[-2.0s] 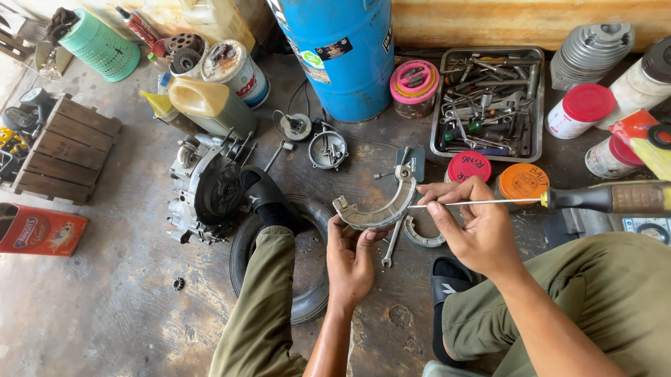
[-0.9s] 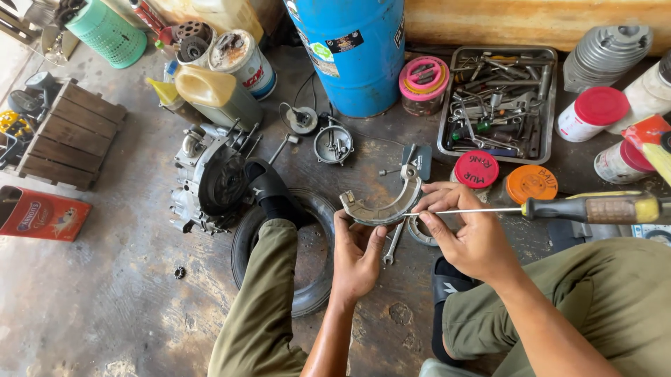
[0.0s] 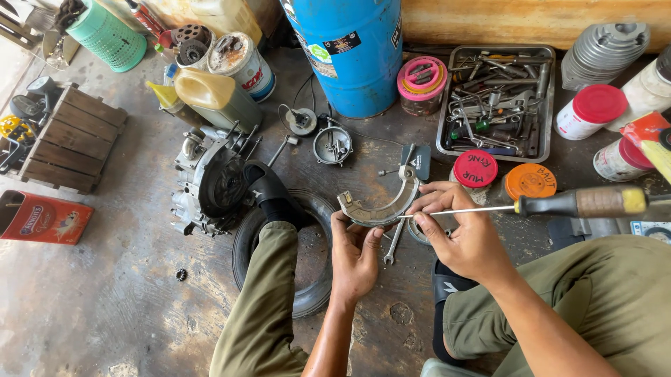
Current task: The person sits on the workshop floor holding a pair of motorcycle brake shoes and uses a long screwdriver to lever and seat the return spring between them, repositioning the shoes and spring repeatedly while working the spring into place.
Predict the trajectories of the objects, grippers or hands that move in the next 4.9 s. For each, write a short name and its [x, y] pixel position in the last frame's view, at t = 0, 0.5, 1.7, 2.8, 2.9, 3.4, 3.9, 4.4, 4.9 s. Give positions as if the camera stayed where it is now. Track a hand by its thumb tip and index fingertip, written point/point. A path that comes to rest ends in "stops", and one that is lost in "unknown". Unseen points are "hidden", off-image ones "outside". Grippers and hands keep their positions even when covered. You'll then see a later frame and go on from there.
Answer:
long screwdriver with black and yellow handle: [519, 206] [517, 207] [533, 217] [519, 215] [517, 219] [518, 215] [517, 213] [523, 215] [527, 215]

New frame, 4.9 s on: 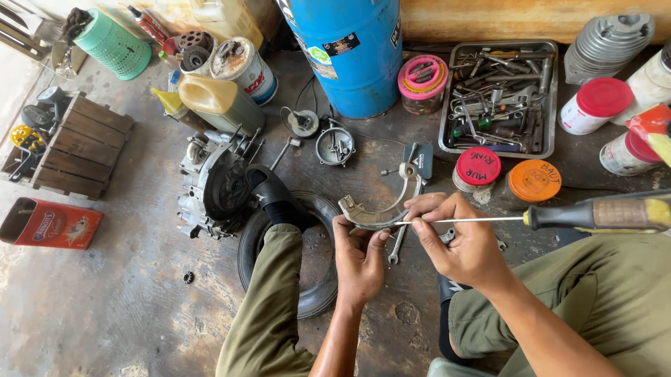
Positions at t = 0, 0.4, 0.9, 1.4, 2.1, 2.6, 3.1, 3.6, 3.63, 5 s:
curved silver brake shoe: [384, 218] [384, 219] [387, 216] [388, 219] [393, 221] [394, 220] [414, 195] [393, 190] [392, 192] [387, 204]
long screwdriver with black and yellow handle: [527, 218] [523, 228] [525, 229] [528, 231] [579, 246] [454, 261] [460, 271] [446, 296] [444, 296] [515, 273]
left hand: [384, 231]/[364, 218] [383, 233]/[365, 218] [387, 232]/[367, 217] [386, 233]/[368, 215] [378, 231]/[371, 206] [374, 212]/[362, 185] [376, 200]/[383, 179] [400, 208]/[386, 185] [396, 205]/[385, 186] [376, 215]/[371, 200]
right hand: [412, 222]/[427, 225] [409, 225]/[421, 227] [410, 227]/[424, 228] [413, 224]/[425, 227] [462, 192]/[471, 181] [421, 205]/[417, 189] [435, 193]/[432, 184] [420, 225]/[419, 214] [418, 225]/[418, 210] [465, 193]/[445, 174]

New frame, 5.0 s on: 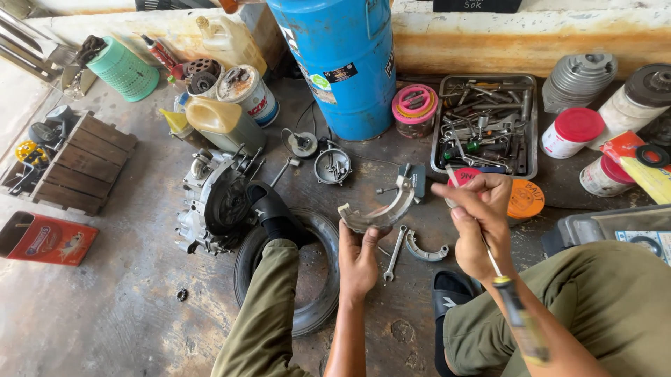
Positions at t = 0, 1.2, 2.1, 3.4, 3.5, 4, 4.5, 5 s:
curved silver brake shoe: [382, 217] [392, 221] [409, 231] [421, 231] [422, 232] [425, 255] [395, 226] [397, 233]
long screwdriver with black and yellow handle: [500, 279] [522, 175] [510, 171] [541, 190] [539, 189] [521, 169] [536, 160] [542, 233]
left hand: [371, 228]/[366, 213] [367, 221]/[375, 214] [404, 220]/[401, 223] [373, 234]/[349, 208] [374, 233]/[366, 211] [356, 231]/[401, 208] [356, 233]/[358, 197] [353, 235]/[358, 198]
right hand: [453, 205]/[434, 188] [447, 195]/[456, 188] [438, 199]/[448, 195] [466, 182]/[475, 182] [468, 181]/[475, 182] [443, 194]/[451, 191] [431, 186]/[440, 180] [439, 229]/[448, 219]

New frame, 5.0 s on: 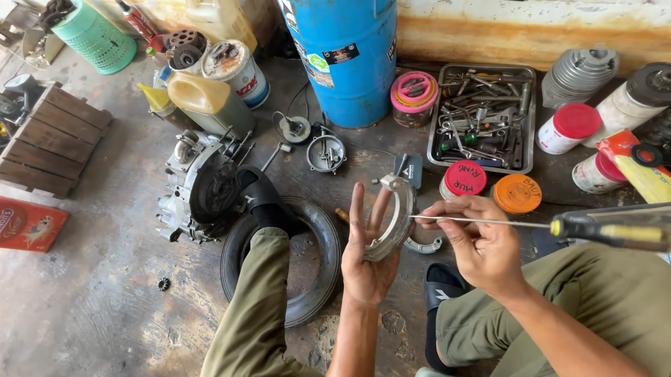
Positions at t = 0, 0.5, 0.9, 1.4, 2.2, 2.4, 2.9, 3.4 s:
long screwdriver with black and yellow handle: [554, 226] [559, 225] [554, 227] [548, 232] [531, 230] [528, 236] [519, 232] [507, 223]
left hand: [352, 224]/[356, 185] [350, 220]/[363, 185] [351, 219]/[366, 186] [354, 219]/[367, 187] [366, 228]/[366, 186] [370, 230]/[368, 187] [375, 230]/[370, 188] [376, 232]/[370, 190]
right hand: [444, 219]/[453, 209] [447, 218]/[454, 211] [445, 218]/[450, 214] [441, 221]/[447, 218] [430, 229]/[435, 227] [427, 227]/[432, 224] [422, 234]/[428, 231] [416, 238]/[422, 234]

